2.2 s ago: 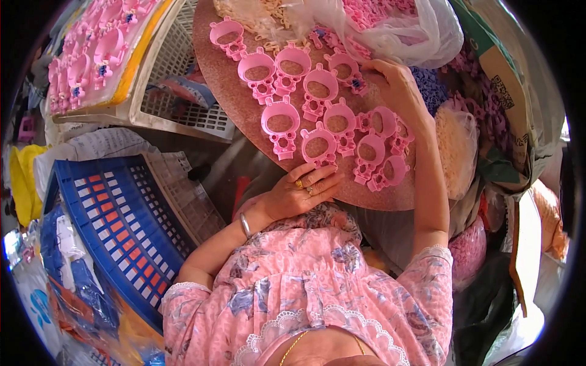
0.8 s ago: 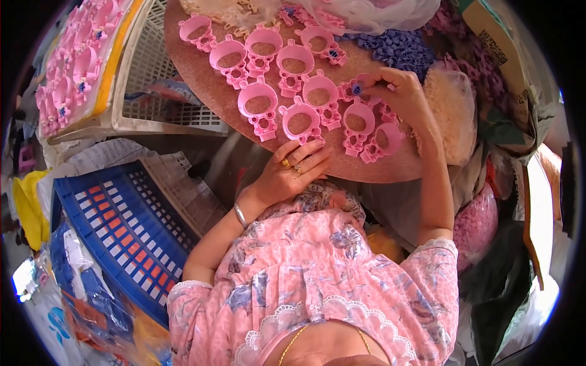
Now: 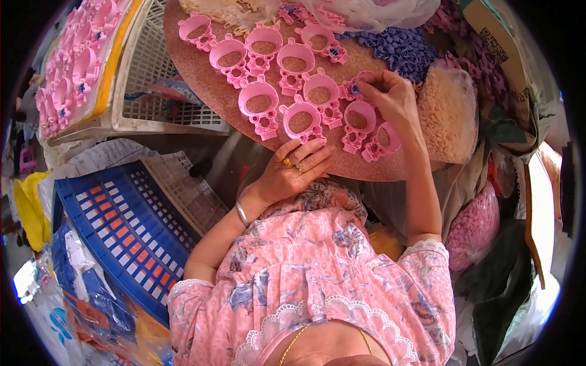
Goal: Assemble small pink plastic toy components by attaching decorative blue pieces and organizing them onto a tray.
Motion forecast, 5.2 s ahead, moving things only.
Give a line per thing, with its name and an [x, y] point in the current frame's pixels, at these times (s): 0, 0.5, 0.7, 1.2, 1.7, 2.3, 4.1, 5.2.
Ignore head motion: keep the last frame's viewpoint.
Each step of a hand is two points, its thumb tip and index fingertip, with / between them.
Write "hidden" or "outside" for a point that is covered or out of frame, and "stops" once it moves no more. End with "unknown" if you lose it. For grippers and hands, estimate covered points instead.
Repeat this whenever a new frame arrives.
small blue decorative piece: hidden hidden hidden [375, 78] [360, 141] [366, 129] stops
left hand: [319, 171]/[328, 159] [320, 170]/[328, 157] [319, 173]/[325, 160] [319, 171]/[328, 158] [320, 171]/[328, 157] [331, 182]/[338, 168] [338, 154]/[350, 142] [342, 156]/[353, 142]
right hand: [359, 84]/[363, 85] [390, 76]/[392, 71] [395, 66]/[395, 57] [384, 83]/[384, 77] [371, 153]/[365, 144] [417, 104]/[414, 97] [411, 114]/[398, 93] [413, 92]/[411, 83]

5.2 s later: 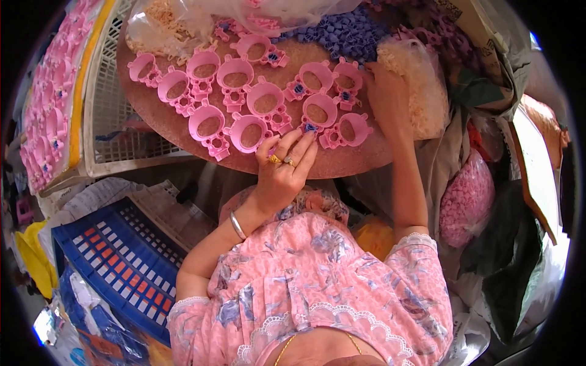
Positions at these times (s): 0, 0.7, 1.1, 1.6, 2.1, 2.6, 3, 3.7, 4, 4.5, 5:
small blue decorative piece: hidden [368, 77] [352, 136] [340, 134] [335, 133] [333, 133] [334, 130] [329, 136] stops
left hand: [305, 159]/[313, 144] [304, 155]/[311, 142] [306, 156]/[313, 143] [307, 156]/[312, 144] [308, 157]/[313, 145] [319, 158]/[324, 146] [321, 154]/[327, 141] [320, 159]/[328, 143] [318, 155]/[324, 144] [287, 184]/[299, 172] [267, 163]/[270, 148]
right hand: [369, 77]/[366, 68] [378, 86]/[368, 74] [350, 140]/[347, 126] [344, 139]/[345, 120] [354, 135]/[350, 119] [353, 140]/[343, 132] [361, 141]/[343, 128] [370, 139]/[349, 117] [379, 100]/[370, 86] [373, 61]/[365, 51] [301, 103]/[293, 96]

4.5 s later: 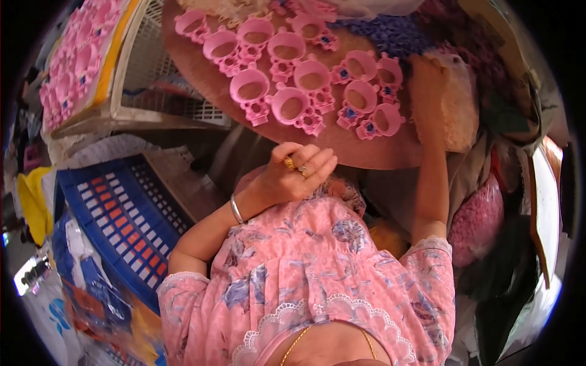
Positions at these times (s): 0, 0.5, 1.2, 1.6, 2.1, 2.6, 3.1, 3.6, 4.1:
small blue decorative piece: hidden [333, 92] [323, 95] [321, 101] stops
left hand: [317, 170]/[331, 161] [301, 145]/[308, 131] [300, 142]/[306, 128] [310, 73]/[310, 65] [315, 63]/[322, 62] [319, 65]/[327, 59] [258, 63]/[254, 49] [254, 71]/[252, 60] [256, 78]/[250, 69]
right hand: [417, 71]/[412, 60] [346, 94]/[340, 86] [343, 91]/[336, 82] [341, 98]/[333, 87] [339, 102]/[329, 92] [393, 68]/[389, 57] [393, 56]/[395, 47] [302, 65]/[282, 56] [292, 83]/[278, 69]

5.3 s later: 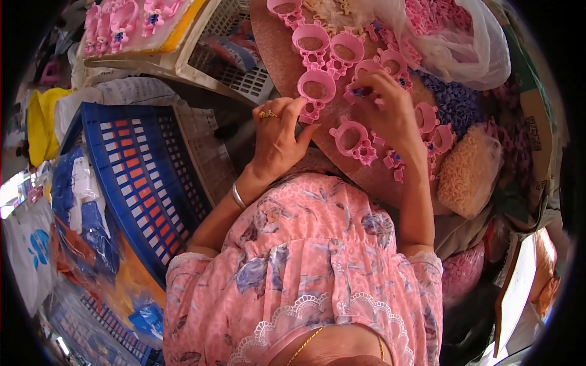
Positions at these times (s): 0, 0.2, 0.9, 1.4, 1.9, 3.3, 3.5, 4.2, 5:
pink plastic ring-shaped toy frame: [364, 75] [364, 75] [364, 75] [370, 72] [371, 73] [384, 76] [384, 75] [385, 79] [398, 95]
small blue decorative piece: [359, 91] [369, 86] [358, 89] [362, 87] hidden [366, 91] [367, 90] [368, 92] [373, 109]
left hand: [317, 127]/[307, 99] [327, 130]/[314, 98] [349, 106]/[346, 84] [348, 97]/[359, 68] [353, 100]/[362, 70] [369, 109]/[368, 84] [368, 111]/[368, 87] [373, 110]/[370, 87] [374, 123]/[378, 103]
right hand: [360, 103]/[351, 83] [378, 91]/[372, 76] [370, 96]/[364, 81] [375, 92]/[367, 77] [370, 99]/[364, 85] [371, 99]/[377, 93] [371, 99]/[380, 94] [379, 98]/[402, 85] [376, 103]/[415, 72]

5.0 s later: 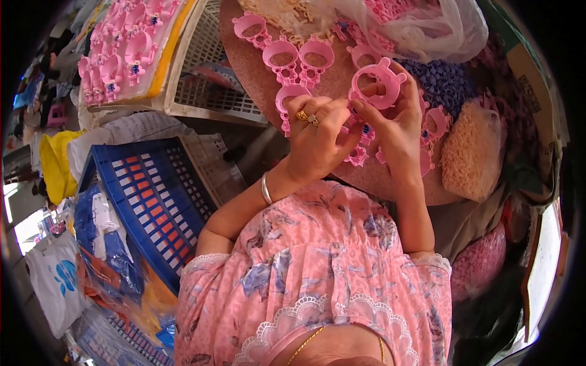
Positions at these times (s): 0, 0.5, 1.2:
pink plastic ring-shaped toy frame: [373, 90] [371, 89] [346, 91]
small blue decorative piece: [353, 110] [357, 106] [339, 109]
left hand: [356, 123]/[349, 103] [358, 126]/[352, 103] [339, 103]/[323, 85]
right hand: [351, 103]/[387, 62] [353, 106]/[400, 60] [414, 77]/[416, 66]

